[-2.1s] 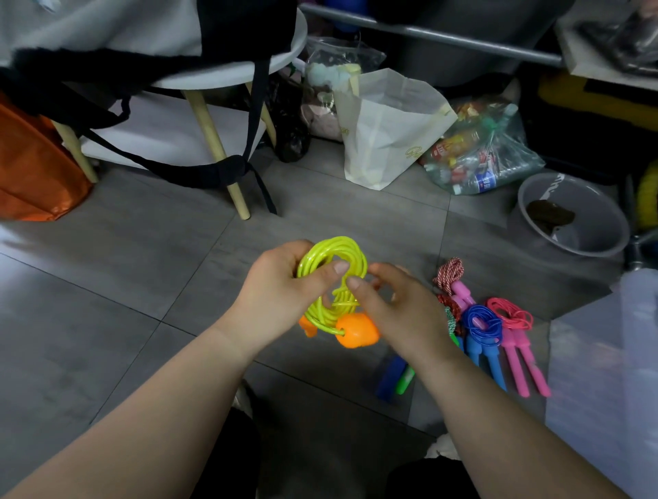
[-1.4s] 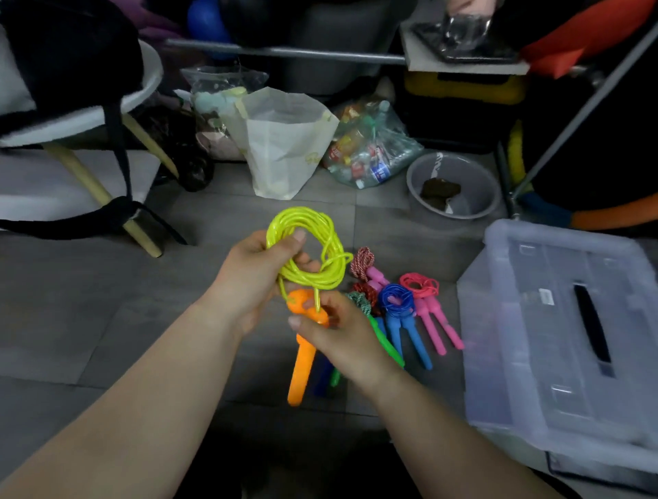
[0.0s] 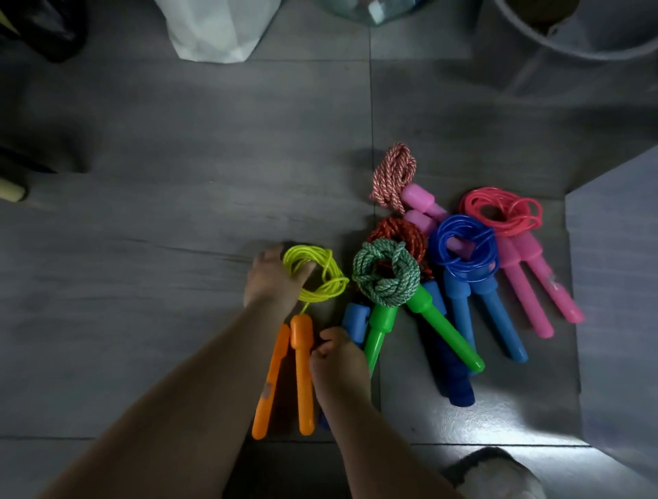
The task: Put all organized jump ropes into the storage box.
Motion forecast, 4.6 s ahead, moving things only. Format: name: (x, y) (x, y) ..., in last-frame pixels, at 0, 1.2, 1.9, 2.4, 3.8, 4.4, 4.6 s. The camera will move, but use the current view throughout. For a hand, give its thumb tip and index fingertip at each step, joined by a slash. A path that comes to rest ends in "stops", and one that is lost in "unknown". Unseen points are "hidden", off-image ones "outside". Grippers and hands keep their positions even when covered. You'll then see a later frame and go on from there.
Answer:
left hand: (310, 261)/(282, 248) outside outside unknown
right hand: (323, 336)/(322, 321) outside outside unknown

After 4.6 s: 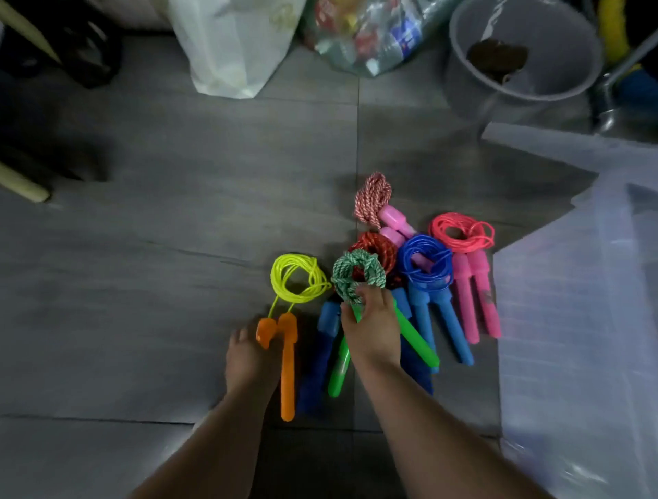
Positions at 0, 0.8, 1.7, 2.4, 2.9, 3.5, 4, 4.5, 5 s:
yellow jump rope with orange handles: (290, 309) (297, 313) hidden outside (607, 354) (601, 308) (602, 302) stops
blue jump rope with light blue handles: (431, 288) (431, 288) (431, 288) (431, 288) (431, 288) (431, 288) (431, 288) (431, 288) (417, 289)
left hand: (282, 326)/(277, 333) (302, 283)/(289, 297) unknown
right hand: (347, 300)/(358, 284) (350, 275)/(387, 264) unknown

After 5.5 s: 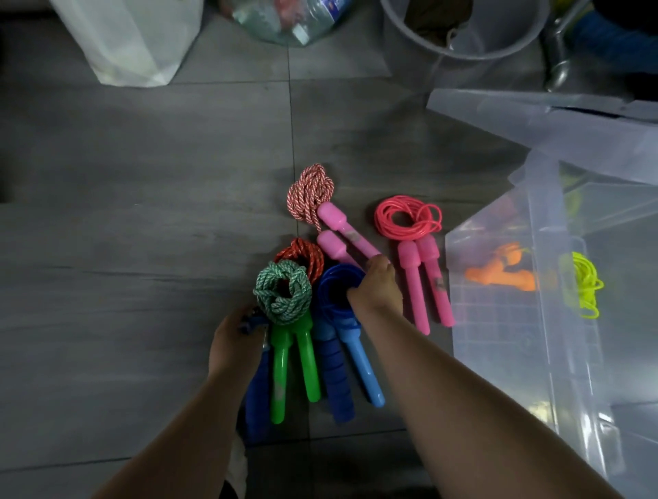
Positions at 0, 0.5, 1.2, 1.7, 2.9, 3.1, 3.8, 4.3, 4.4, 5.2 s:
yellow jump rope with orange handles: (535, 278) (535, 278) (535, 278) (535, 278) (540, 258) (532, 264) stops
blue jump rope with light blue handles: (345, 314) (436, 315) outside (571, 338) (543, 321) stops
left hand: (256, 323)/(258, 300) (357, 280)/(401, 305) outside (549, 357)/(531, 320) (525, 261)/(513, 241) outside (319, 303)/(293, 250) (322, 297)/(299, 250) (321, 287)/(299, 251) outside
right hand: (356, 286)/(369, 264) (441, 294)/(453, 290) outside (598, 344)/(586, 352) (589, 347)/(597, 335) (657, 336)/(641, 319) (396, 248)/(428, 233) (383, 267)/(425, 246) (383, 262)/(421, 244) unknown

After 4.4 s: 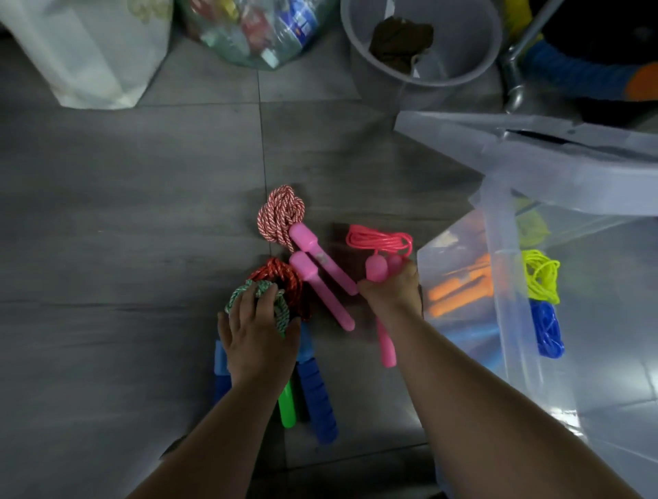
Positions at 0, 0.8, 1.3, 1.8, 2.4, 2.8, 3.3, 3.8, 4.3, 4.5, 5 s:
neon pink jump rope with pink handles: (382, 264) outside (611, 431) (530, 395) stops
bunch of green and red braided jump ropes with green and dark blue handles: (272, 329) (272, 329) (272, 329) (272, 329) (272, 329) (272, 329) (265, 333) (263, 326) (266, 340) (265, 342) hidden
left hand: (293, 312)/(271, 276) outside (612, 458)/(614, 428) (512, 391)/(506, 367) outside (237, 402)/(229, 391) (253, 348)/(234, 342) (277, 345)/(254, 328) (283, 363)/(263, 344) (279, 361)/(270, 343) unknown
right hand: (355, 282)/(392, 262) outside outside/(652, 405) (560, 401)/(551, 396) outside (308, 308)/(306, 281) (268, 332)/(291, 311) (258, 313)/(272, 305) (264, 303)/(265, 297) (266, 299)/(259, 290) unknown

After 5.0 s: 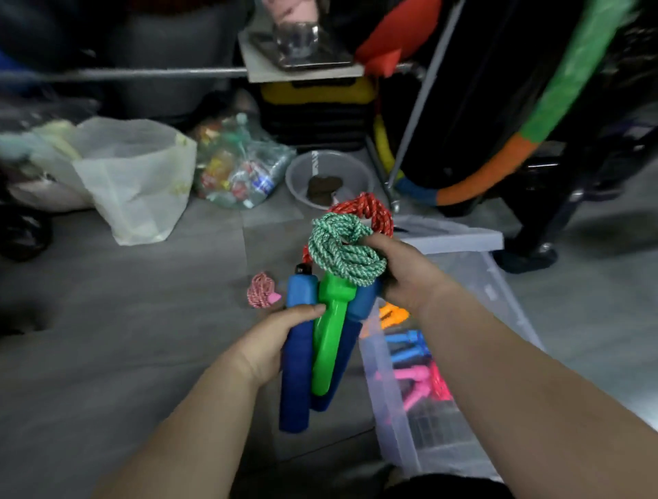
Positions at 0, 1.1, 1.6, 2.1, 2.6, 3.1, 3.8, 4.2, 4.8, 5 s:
bunch of green and red braided jump ropes with green and dark blue handles: (337, 283) (450, 417) (444, 415) (435, 420) stops
red-white braided jump rope with pink handles: (264, 293) (264, 293) (264, 293) (264, 293) (264, 293) (278, 311) (332, 247) (493, 318) (437, 351) (432, 353)
left hand: (334, 313)/(336, 312) (451, 404)/(428, 400) (445, 407)/(436, 387) (352, 330)/(362, 328) (249, 343)/(250, 344) (279, 304)/(272, 306) (314, 230)/(315, 231) (480, 284)/(482, 284) (427, 380)/(409, 353) (413, 366)/(403, 362)
right hand: (351, 241)/(341, 239) (477, 400)/(488, 412) (453, 404)/(459, 394) (430, 334)/(428, 331) (288, 322)/(293, 301) (289, 342)/(293, 330) (324, 326)/(334, 318) (509, 301)/(485, 293) (451, 341)/(447, 342) (449, 339)/(445, 347)

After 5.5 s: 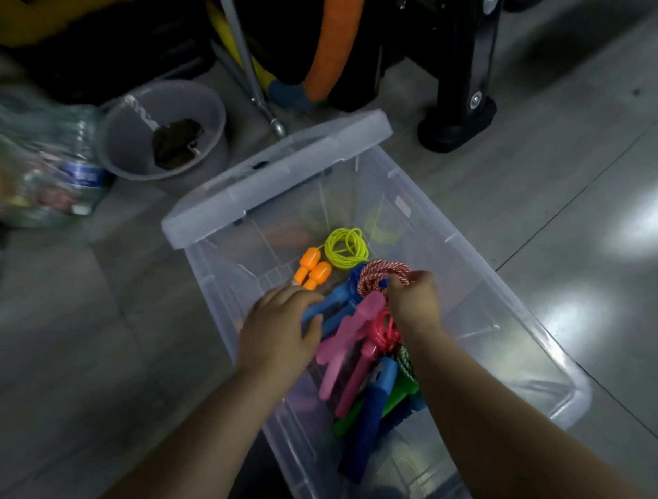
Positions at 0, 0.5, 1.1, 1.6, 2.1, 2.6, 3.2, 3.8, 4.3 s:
red-white braided jump rope with pink handles: (369, 306) (354, 339) stops
clear plastic lid with black handle: (278, 176) (264, 173) (277, 231) (376, 347) (364, 316) (324, 285) (318, 293) (328, 293) (312, 288)
clear plastic storage box: (375, 329) (359, 331) (375, 351) (375, 351) (370, 351) (334, 318) (317, 333) (303, 329) (297, 330)
left hand: (319, 307)/(320, 292) (255, 342)/(249, 324) (153, 345)/(199, 339) (296, 460)/(275, 410) (308, 442)/(271, 394) (337, 417)/(300, 383) (94, 288)/(67, 288) (172, 263)/(168, 254) (147, 286)/(139, 277)
right hand: (391, 273)/(401, 276) (253, 168)/(254, 188) (339, 273)/(339, 281) outside (472, 460)/(504, 445) (469, 349)/(503, 330) (284, 346)/(305, 280) (297, 321)/(320, 293) (322, 332)/(348, 310)

